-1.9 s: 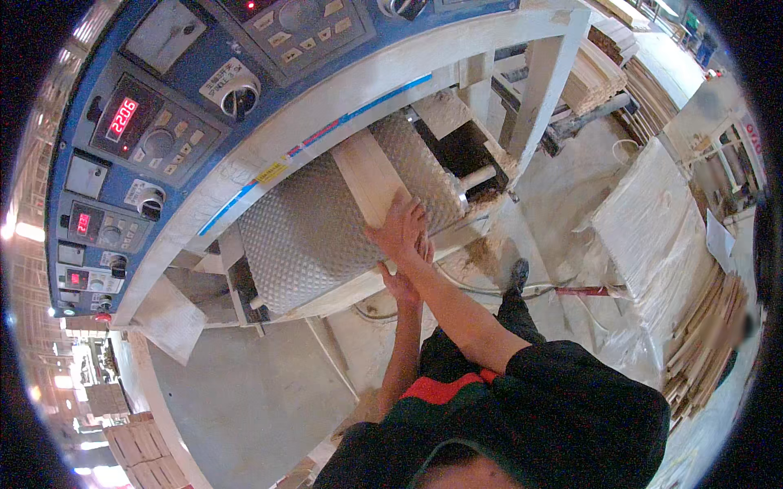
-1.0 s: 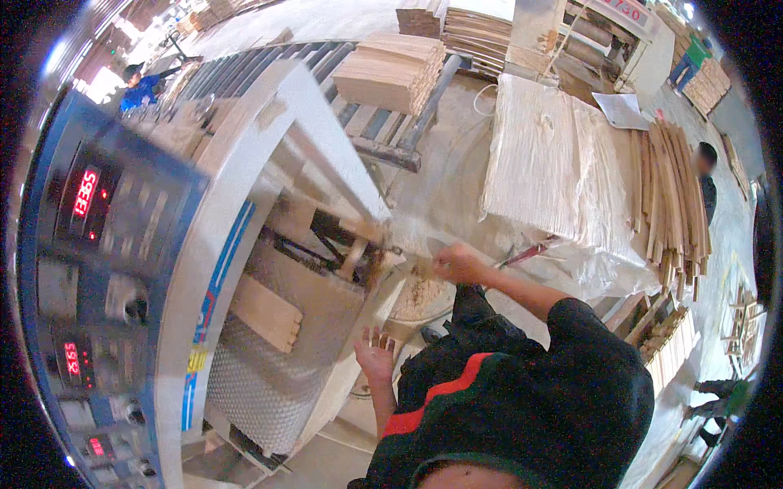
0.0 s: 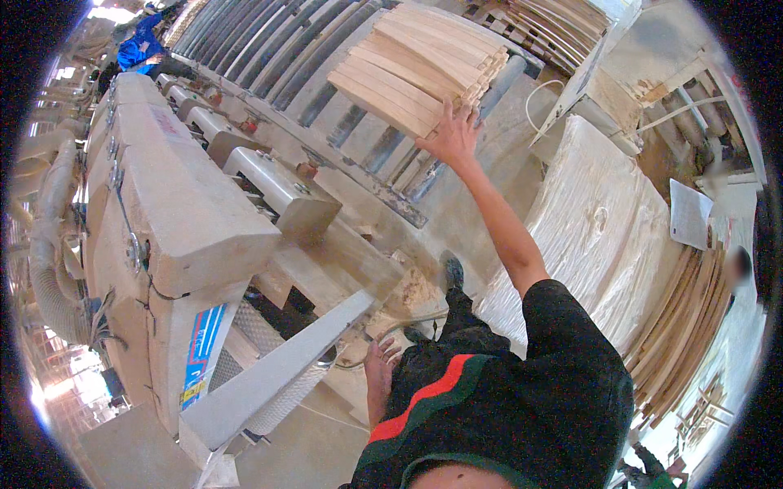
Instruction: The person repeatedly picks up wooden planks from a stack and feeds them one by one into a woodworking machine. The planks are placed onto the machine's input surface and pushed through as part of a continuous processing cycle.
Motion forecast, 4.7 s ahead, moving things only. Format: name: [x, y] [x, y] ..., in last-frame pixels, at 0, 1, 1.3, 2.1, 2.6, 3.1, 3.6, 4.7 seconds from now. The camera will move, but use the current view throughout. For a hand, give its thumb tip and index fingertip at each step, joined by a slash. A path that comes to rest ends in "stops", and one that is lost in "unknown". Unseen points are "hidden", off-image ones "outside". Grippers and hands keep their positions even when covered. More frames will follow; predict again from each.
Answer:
bunch of light wooden planks: [387, 94] [380, 93] [413, 171] [280, 389] [261, 380] [264, 361] [254, 343] [253, 340]
left hand: [375, 344]/[380, 335] [384, 323]/[389, 313] [391, 313]/[391, 288] [282, 403]/[291, 376] [298, 403]/[297, 380] [302, 392]/[303, 374] [311, 389]/[312, 379] [415, 310]/[422, 308]
right hand: [421, 141]/[452, 99] [400, 134]/[422, 88] [455, 224]/[457, 183] [303, 405]/[306, 372] [274, 387]/[275, 364] [283, 374]/[276, 351] [279, 354]/[276, 330] [485, 213]/[500, 196]

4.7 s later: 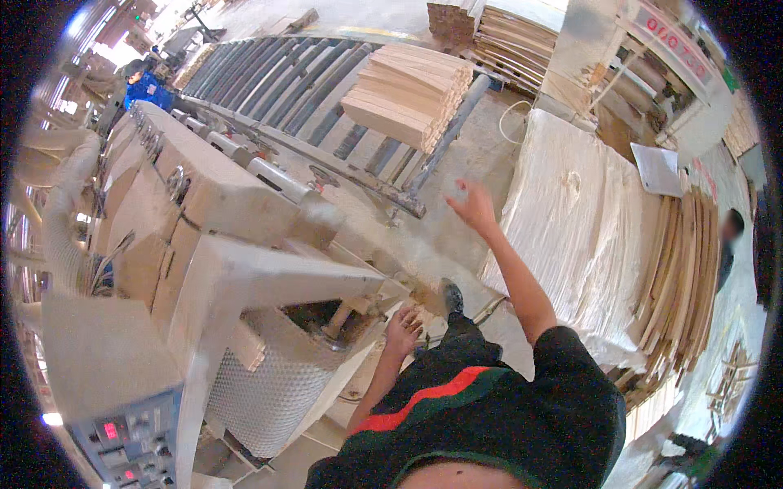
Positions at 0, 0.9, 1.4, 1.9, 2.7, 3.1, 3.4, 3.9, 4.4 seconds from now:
bunch of light wooden planks: [389, 112] [386, 99] [385, 102] [384, 103] [448, 263] [308, 364] [284, 353] [276, 343] [261, 337]
left hand: [401, 310]/[409, 309] [403, 292]/[409, 291] [399, 292]/[407, 289] [397, 295]/[405, 292] [435, 326]/[413, 294] [306, 386]/[322, 356] [309, 396]/[312, 371] [301, 390]/[308, 360] [317, 381]/[329, 360]
right hand: [448, 199]/[460, 183] [411, 131]/[436, 100] [408, 133]/[430, 99] [401, 130]/[413, 94] [513, 305]/[483, 265] [330, 403]/[331, 350] [293, 389]/[295, 354] [277, 380]/[280, 346] [271, 372]/[269, 336]

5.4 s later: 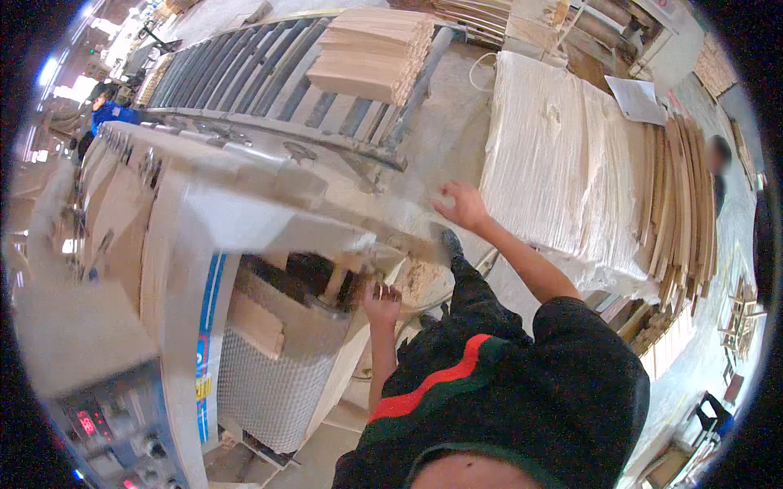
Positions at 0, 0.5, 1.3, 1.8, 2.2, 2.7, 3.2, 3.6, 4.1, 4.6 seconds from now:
bunch of light wooden planks: [357, 76] [357, 76] [349, 73] [357, 76] [375, 80] [430, 210] [328, 358] [305, 345] [307, 342] [299, 338]
left hand: [365, 286]/[378, 286] [365, 297]/[378, 295] [370, 295]/[379, 295] [383, 301]/[391, 300] [400, 191]/[414, 185] [406, 210]/[428, 169] [301, 393]/[301, 353] [321, 394]/[327, 366] [325, 380]/[329, 366] [316, 375]/[319, 361]
right hand: [435, 204]/[444, 193] [384, 92]/[401, 54] [375, 89]/[386, 54] [382, 93]/[393, 56] [397, 105]/[406, 69] [483, 279]/[490, 216] [381, 399]/[365, 354] [337, 387]/[330, 351] [343, 357]/[340, 346] [333, 355]/[331, 347]

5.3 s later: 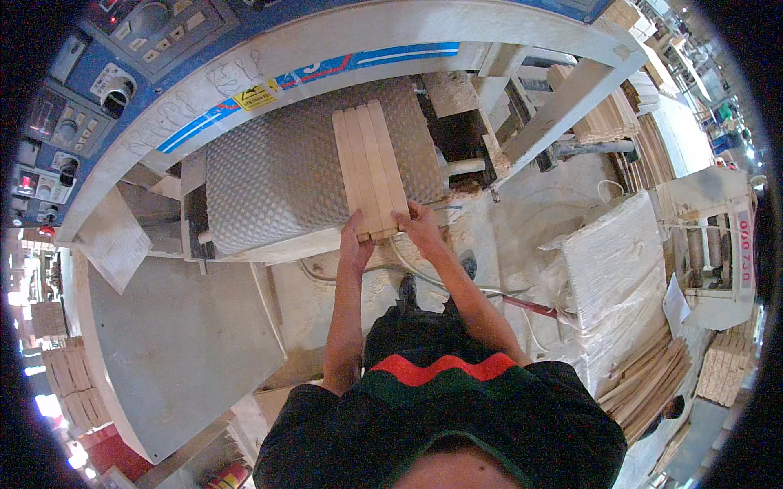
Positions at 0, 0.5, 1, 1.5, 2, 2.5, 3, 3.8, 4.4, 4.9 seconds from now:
bunch of light wooden planks: [369, 170] [369, 169] [367, 158] [343, 137] [343, 137] [343, 137] [343, 137] [343, 137] hidden hidden
bunch of light wooden planks: hidden hidden hidden hidden [590, 102] [583, 99] [588, 101] [580, 94] [604, 187] [427, 194]
left hand: [358, 210]/[366, 206] [357, 207]/[367, 201] [352, 204]/[363, 197] [421, 254]/[430, 249] [494, 236]/[487, 234] [507, 217]/[498, 216] [522, 215]/[509, 217] [506, 220]/[495, 218] [560, 203]/[546, 182] [397, 181]/[416, 181]
right hand: [394, 215]/[393, 210] [398, 213]/[393, 210] [389, 209]/[388, 205] [460, 239]/[458, 245] [597, 159]/[599, 162] [578, 130]/[600, 133] [580, 128]/[604, 132] [571, 119]/[591, 107] [598, 243]/[590, 219] [437, 263]/[466, 215]

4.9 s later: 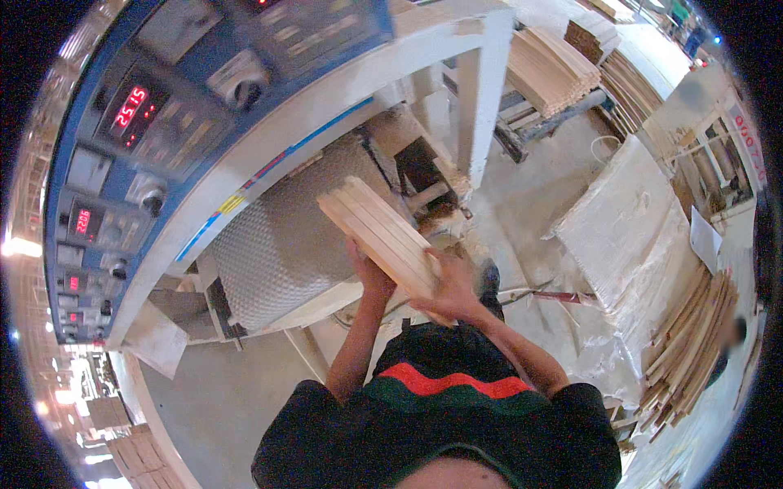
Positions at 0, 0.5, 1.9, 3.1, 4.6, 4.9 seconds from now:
bunch of light wooden planks: [385, 244] [331, 219] [324, 198] hidden hidden hidden
bunch of light wooden planks: hidden hidden hidden [526, 76] [558, 167] [466, 287]
left hand: [357, 240]/[380, 231] [337, 282]/[360, 260] [350, 261]/[369, 254] [470, 228]/[472, 234] [523, 220]/[517, 203] [448, 284]/[467, 269]
right hand: [414, 304]/[431, 249] [329, 257]/[354, 218] [387, 237]/[389, 228] [537, 108]/[564, 97] [604, 226]/[578, 186] [552, 324]/[505, 272]

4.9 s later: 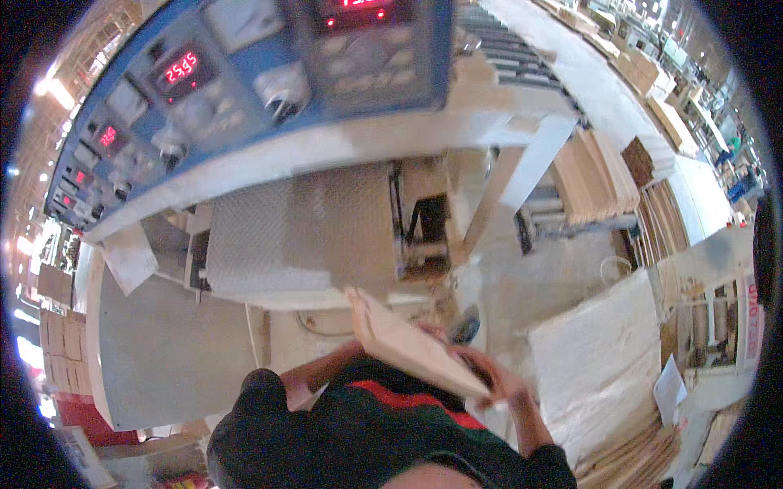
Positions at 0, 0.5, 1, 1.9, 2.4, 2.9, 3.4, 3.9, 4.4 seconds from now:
bunch of light wooden planks: [414, 347] [343, 238] [340, 225] [336, 204] [333, 192] [333, 192] [333, 192] [333, 192] hidden
left hand: [399, 337]/[424, 331] [320, 284]/[348, 270] [321, 271]/[344, 255] [331, 284]/[356, 278] [397, 299]/[408, 306] [443, 301]/[443, 308] [460, 302]/[455, 310] [463, 300]/[459, 305] [516, 267]/[513, 270]
right hand: [474, 415]/[455, 350] [324, 271]/[358, 241] [319, 261]/[350, 230] [309, 236]/[343, 210] [451, 323]/[456, 318] [564, 218]/[590, 211] [559, 209]/[586, 201] [558, 199]/[576, 182] [565, 206]/[582, 192]

